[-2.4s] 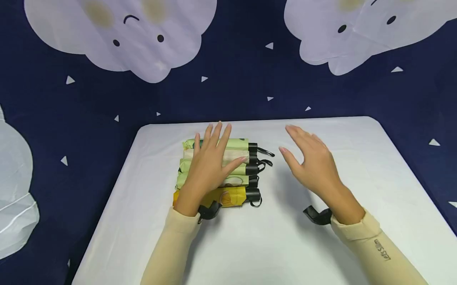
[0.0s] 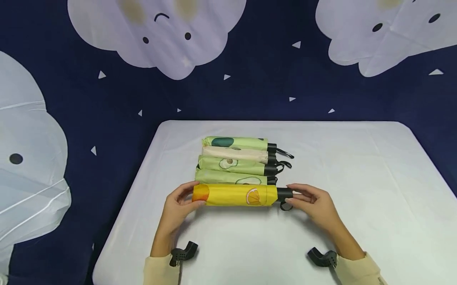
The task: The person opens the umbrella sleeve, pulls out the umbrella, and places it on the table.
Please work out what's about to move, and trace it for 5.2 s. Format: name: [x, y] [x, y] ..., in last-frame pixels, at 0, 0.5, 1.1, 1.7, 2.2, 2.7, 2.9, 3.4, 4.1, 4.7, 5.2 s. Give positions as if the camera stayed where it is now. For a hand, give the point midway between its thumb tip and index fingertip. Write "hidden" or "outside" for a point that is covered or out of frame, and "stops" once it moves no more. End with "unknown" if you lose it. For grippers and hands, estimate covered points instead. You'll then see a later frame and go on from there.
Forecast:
yellow umbrella sleeve with orange print: [235, 195] [271, 217] [272, 220] [257, 215] [243, 214] [225, 212] [219, 210] [213, 206] [216, 210] [219, 214] [222, 217]
black and pink folding umbrella: [284, 194] [331, 225] [333, 229] [321, 225] [318, 224] [313, 221] [312, 219] [321, 215] [330, 221] stops
left hand: [202, 193] [242, 215] [242, 217] [227, 214] [215, 212] [199, 211] [194, 212] [187, 209] [194, 210] [197, 216] [201, 217]
right hand: [290, 195] [323, 226] [320, 230] [318, 226] [326, 225] [336, 225] [343, 224] [362, 222] [368, 229] [363, 231] [361, 230]

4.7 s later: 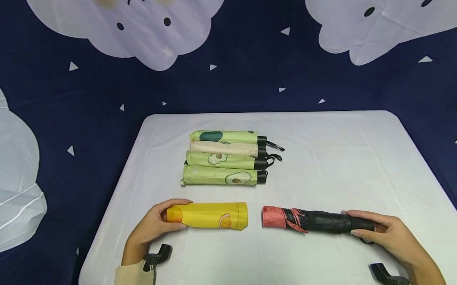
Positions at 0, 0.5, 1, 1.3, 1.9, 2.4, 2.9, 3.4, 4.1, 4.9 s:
yellow umbrella sleeve with orange print: [207, 215] [211, 219] [216, 221] stops
light green avocado umbrella sleeve: [220, 176] [220, 176] [220, 176] [220, 176] [220, 176] [220, 176] [222, 179] [229, 175] [261, 208] [254, 212]
black folding umbrella with yellow-orange tip: [261, 177] [261, 177] [261, 177] [261, 177] [262, 176] [263, 176] [265, 177] [282, 173] [323, 213] [315, 216]
left hand: [187, 215] [191, 216] [170, 193] [178, 172] [187, 172] [188, 174] [188, 177] [188, 172] [221, 200] [217, 208]
right hand: [352, 222] [350, 222] [355, 194] [303, 169] [266, 176] [265, 176] [266, 177] [282, 173] [317, 213] [308, 218]

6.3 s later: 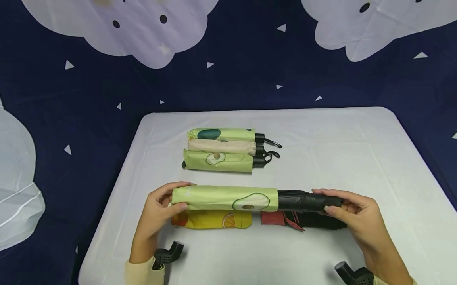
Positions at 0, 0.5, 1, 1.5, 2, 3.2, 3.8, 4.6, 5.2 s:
light green avocado umbrella sleeve: [225, 198] [211, 190] [202, 187] [207, 191] [215, 191] stops
black folding umbrella with yellow-orange tip: [309, 202] [312, 193] [311, 191] [315, 194] [307, 196] [292, 193] stops
left hand: [189, 195] [175, 188] [170, 185] [177, 187] [187, 193] [178, 175] [182, 155] [190, 159] [190, 158]
right hand: [326, 201] [348, 195] [356, 195] [355, 196] [344, 199] [328, 181] [264, 153] [259, 165] [258, 165]

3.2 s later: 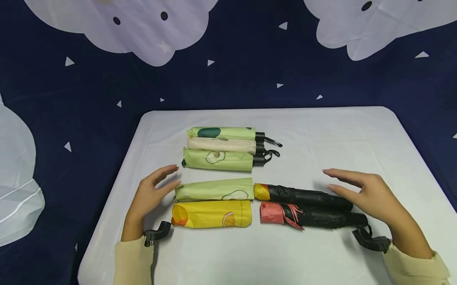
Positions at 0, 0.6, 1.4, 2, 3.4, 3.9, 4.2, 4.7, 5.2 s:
light green avocado umbrella sleeve with dark tip: [218, 160] [218, 160] [217, 162] [218, 161] [232, 168] [241, 188] [249, 212] [249, 204] [238, 195]
black folding umbrella with yellow tip: [259, 160] [259, 160] [258, 162] [258, 162] [287, 165] [305, 188] [309, 209] [310, 202] [308, 195]
left hand: [178, 173] [182, 154] [189, 157] [190, 157] [198, 162] [204, 185] [214, 212] [217, 204] [208, 195]
right hand: [327, 181] [264, 152] [258, 164] [258, 164] [286, 165] [297, 190] [303, 208] [303, 201] [311, 194]

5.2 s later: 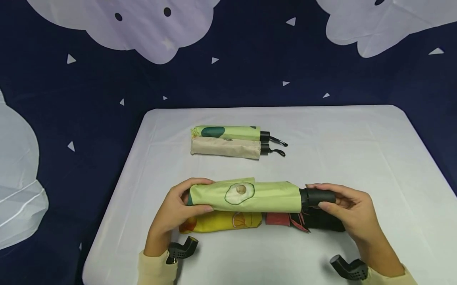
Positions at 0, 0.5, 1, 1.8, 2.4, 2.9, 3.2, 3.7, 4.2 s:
light green avocado umbrella sleeve with dark tip: [244, 196] [227, 194] [215, 189] [204, 170] [215, 172] stops
black folding umbrella with yellow tip: [317, 197] [315, 195] [316, 191] [314, 177] [312, 176] [308, 180] [307, 180] [300, 180] [300, 180]
left hand: [212, 197] [195, 194] [184, 189] [178, 171] [193, 173] [195, 173] [190, 170] [178, 158] [189, 142]
right hand: [319, 196] [334, 191] [349, 187] [358, 177] [351, 178] [347, 186] [346, 186] [347, 172] [279, 143]

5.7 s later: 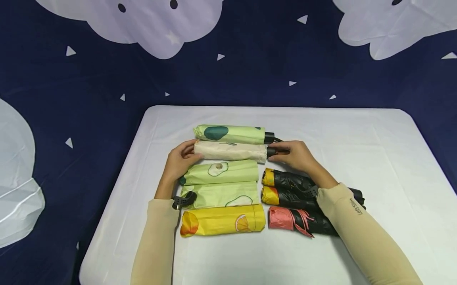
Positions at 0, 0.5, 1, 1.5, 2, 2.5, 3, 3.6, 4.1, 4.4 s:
cream umbrella sleeve: [231, 151] [231, 143] [250, 149] [256, 154] [253, 156] [250, 153] [244, 147] [234, 145] [222, 141] [217, 142]
black folding umbrella with yellow stripe: [271, 152] [278, 141] [310, 150] [314, 151] [310, 155] [309, 153] [313, 149] [314, 148] [316, 144] [319, 147]
left hand: [200, 147] [196, 139] [209, 142] [224, 153] [222, 155] [219, 151] [213, 146] [203, 145] [191, 143] [187, 143]
right hand: [270, 152] [277, 141] [305, 149] [308, 152] [304, 156] [307, 152] [323, 147] [337, 145] [356, 144] [365, 148]

